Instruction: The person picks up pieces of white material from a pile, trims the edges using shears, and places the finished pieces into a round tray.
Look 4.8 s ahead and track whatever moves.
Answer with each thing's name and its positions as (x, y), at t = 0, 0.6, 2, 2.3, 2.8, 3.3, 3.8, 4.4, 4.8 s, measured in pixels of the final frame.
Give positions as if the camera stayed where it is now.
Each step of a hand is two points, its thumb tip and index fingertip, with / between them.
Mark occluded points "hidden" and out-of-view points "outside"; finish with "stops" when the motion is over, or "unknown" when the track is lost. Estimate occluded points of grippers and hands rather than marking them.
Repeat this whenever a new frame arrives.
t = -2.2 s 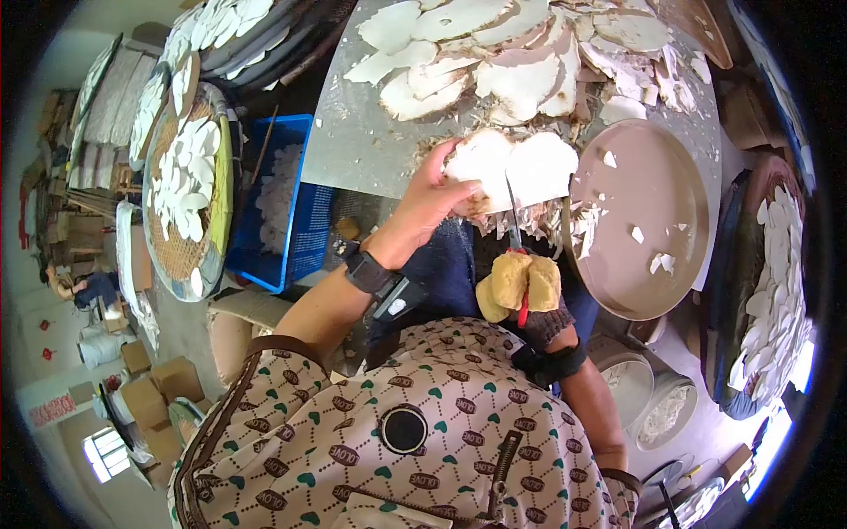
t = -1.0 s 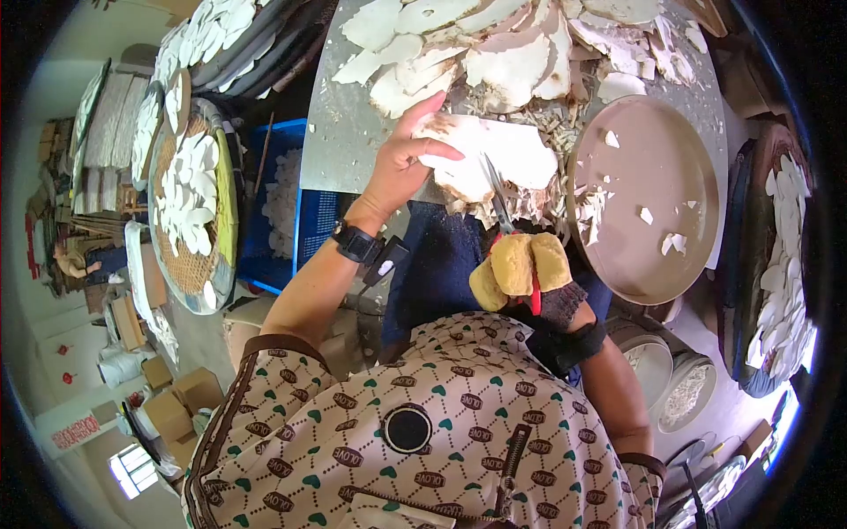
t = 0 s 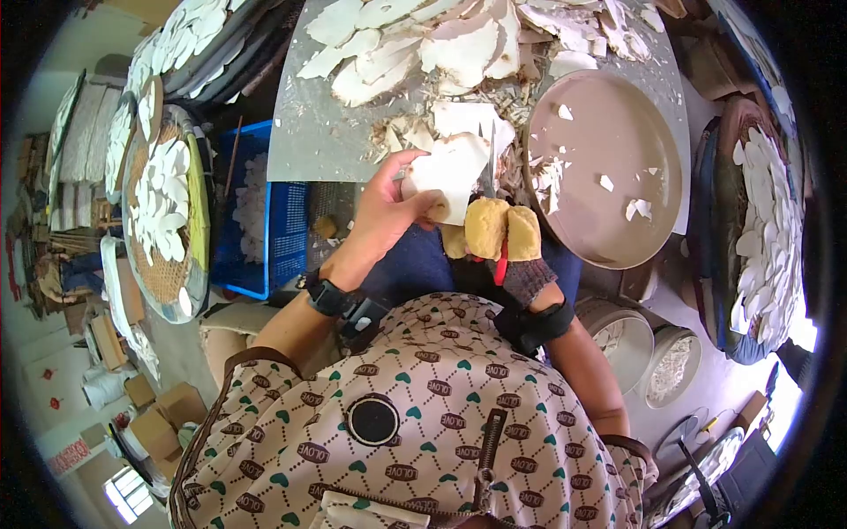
red shears with yellow padded handles: (495, 196) (486, 195) (477, 195) (477, 195) (475, 195) (482, 193) (492, 185) (478, 182) (476, 183)
white slice with brown blemish: (447, 176) (438, 149) (425, 123) (427, 122) (427, 123) (443, 134) (452, 132) (446, 131) (438, 138)
left hand: (437, 194)/(427, 155) (432, 162)/(410, 125) (432, 134)/(397, 99) (435, 135)/(403, 96) (436, 135)/(404, 96) (450, 149)/(425, 103) (443, 147)/(428, 107) (432, 136)/(436, 110) (433, 140)/(437, 117)
right hand: (482, 228)/(466, 216) (475, 226)/(467, 215) (467, 233)/(463, 219) (466, 230)/(462, 218) (469, 231)/(460, 216) (478, 228)/(467, 211) (512, 207)/(490, 194) (504, 203)/(479, 197) (495, 203)/(476, 197)

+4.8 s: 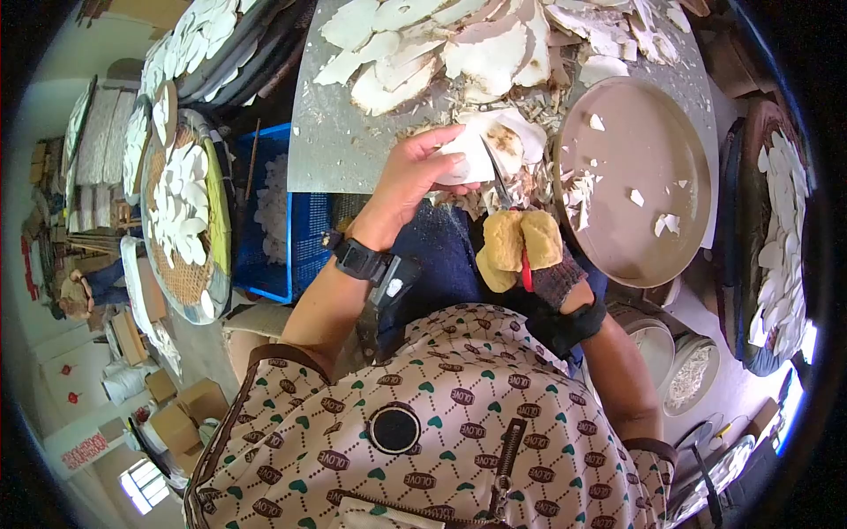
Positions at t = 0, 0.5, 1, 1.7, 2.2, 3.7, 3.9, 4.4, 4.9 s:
red shears with yellow padded handles: (507, 204) (508, 199) (506, 214) (508, 288) (518, 264) (532, 226) (541, 228) (538, 227) (537, 217)
white oval slice piece: (525, 134) (525, 134) (525, 134) (525, 134) (525, 134) (483, 134) (498, 164) (494, 174) (491, 174)
right hand: (526, 225)/(507, 218) (533, 219)/(510, 210) (517, 238)/(500, 231) (498, 287)/(494, 287) (520, 298)/(510, 288) (533, 262)/(518, 245) (558, 256)/(538, 239) (548, 259)/(528, 243) (533, 246)/(517, 232)

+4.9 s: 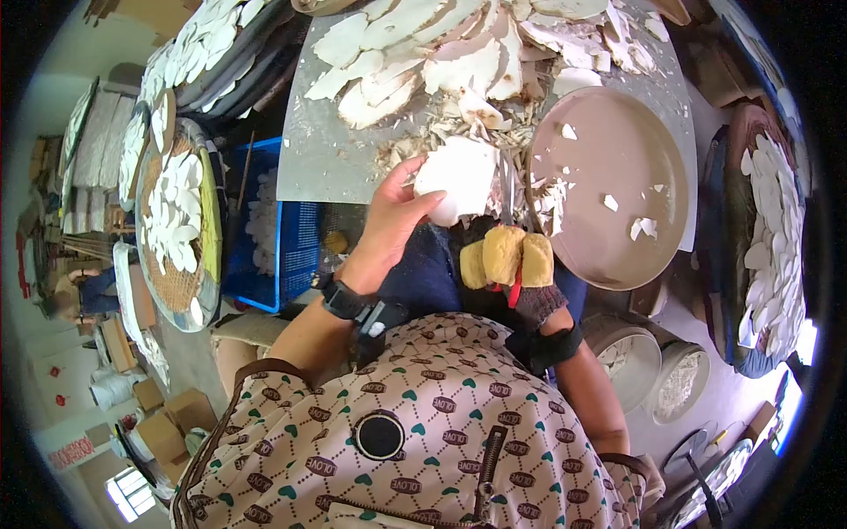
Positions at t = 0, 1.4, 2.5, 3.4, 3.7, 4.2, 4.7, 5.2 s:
red shears with yellow padded handles: (508, 222) (488, 226) (492, 224) (495, 224) (494, 225) (495, 223) (490, 231) (491, 232)
white oval slice piece: (457, 177) (445, 174) (455, 195) (448, 182) (449, 186) (450, 189) (438, 175) (443, 179)
left hand: (441, 195)/(431, 162) (443, 176)/(426, 135) (452, 196)/(462, 150) (438, 192)/(424, 155) (435, 192)/(431, 158) (432, 188)/(431, 153) (436, 173)/(416, 139) (443, 180)/(429, 143)
right hand: (505, 249)/(490, 237) (483, 258)/(474, 245) (495, 249)/(482, 235) (483, 260)/(478, 247) (486, 257)/(479, 246) (489, 257)/(478, 245) (480, 270)/(475, 260) (485, 261)/(477, 254)

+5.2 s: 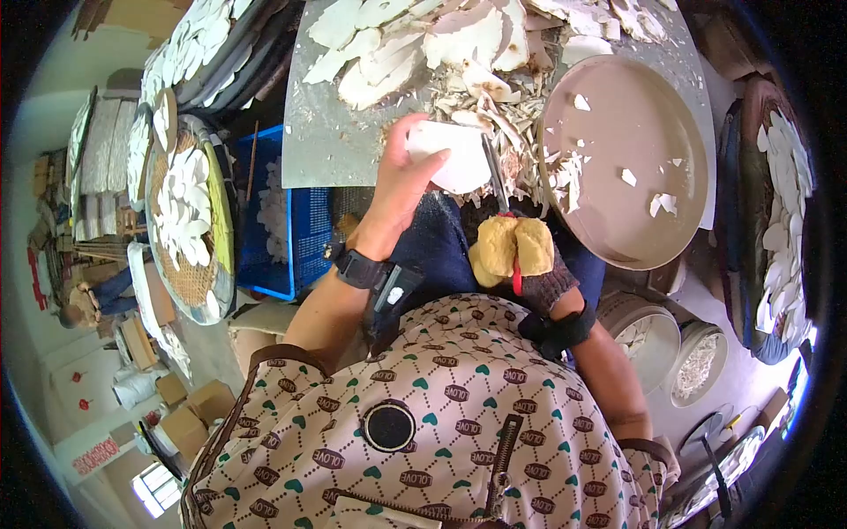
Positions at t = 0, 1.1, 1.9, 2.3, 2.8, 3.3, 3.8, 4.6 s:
red shears with yellow padded handles: (504, 210) (495, 210) (496, 219) (487, 214) (506, 207) (484, 208) (467, 222) (431, 251)
white oval slice piece: (450, 156) (441, 162) (408, 116) (417, 125) (406, 128) (419, 180) (404, 174) hidden
left hand: (450, 158)/(433, 119) (440, 163)/(438, 131) (393, 143)/(401, 129) (402, 155)/(422, 145) (391, 159)/(409, 143) (404, 186)/(390, 147) (392, 179)/(381, 144) (203, 231)/(201, 220)
right hand: (499, 241)/(490, 234) (509, 238)/(490, 230) (500, 255)/(490, 240) (506, 243)/(487, 231) (533, 228)/(507, 218) (513, 225)/(482, 219) (486, 240)/(461, 238) (459, 279)/(454, 293)

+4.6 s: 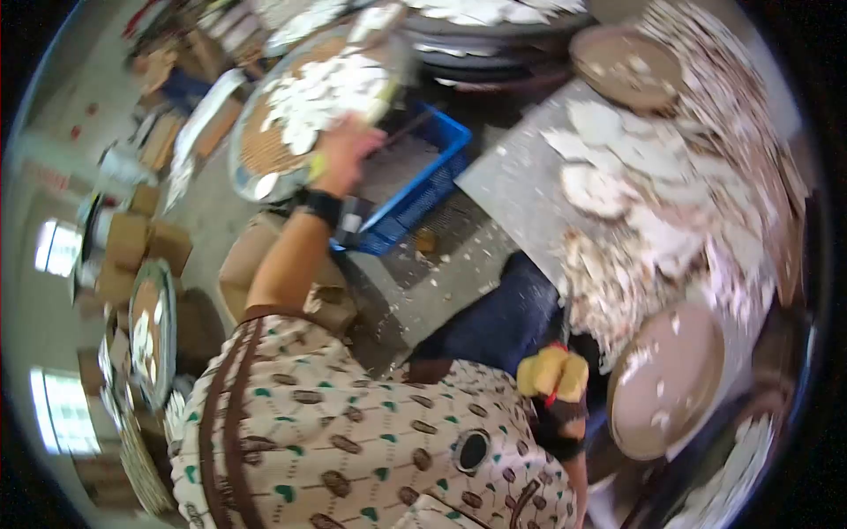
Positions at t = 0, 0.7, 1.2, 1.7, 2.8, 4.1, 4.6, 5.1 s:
red shears with yellow padded handles: (561, 344) (597, 360) (594, 349) (595, 347) (584, 350) (586, 369) (586, 361) (580, 349)
small white fragment: hidden (629, 286) (620, 300) (616, 307) hidden hidden hidden hidden
left hand: (386, 147)/(393, 137) (626, 280)/(626, 273) (616, 294)/(618, 291) (614, 301)/(616, 294) (499, 182)/(504, 168) (611, 297)/(623, 303) (629, 249)/(630, 245) (659, 201)/(680, 190)
right hand: (566, 376)/(548, 380) (582, 379)/(584, 365) (570, 370)/(571, 355) (574, 367)/(574, 352) (573, 371)/(569, 359) (574, 382)/(573, 372) (575, 372)/(572, 364) (568, 365)/(568, 355)

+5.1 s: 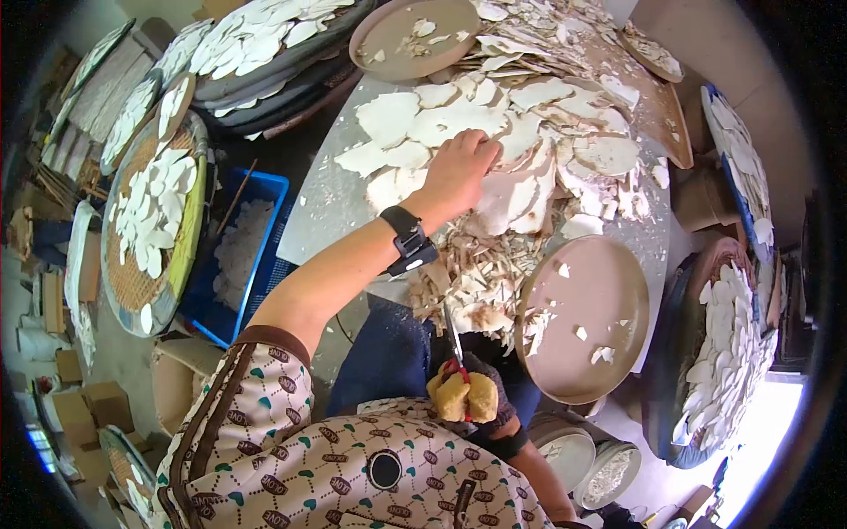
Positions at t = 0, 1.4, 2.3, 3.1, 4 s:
red shears with yellow padded handles: (459, 360) (464, 361) (478, 359) (502, 342) (504, 342)
large white slice: (500, 189) (489, 161) (479, 232) (507, 267) (497, 251)
left hand: (475, 172)/(496, 147) (458, 169)/(439, 134) (449, 250)/(450, 226) (474, 276)/(475, 259) (471, 261)/(471, 243)
right hand: (454, 381)/(450, 371) (460, 381)/(456, 371) (486, 381)/(471, 377) (495, 369)/(481, 375) (495, 374)/(483, 366)

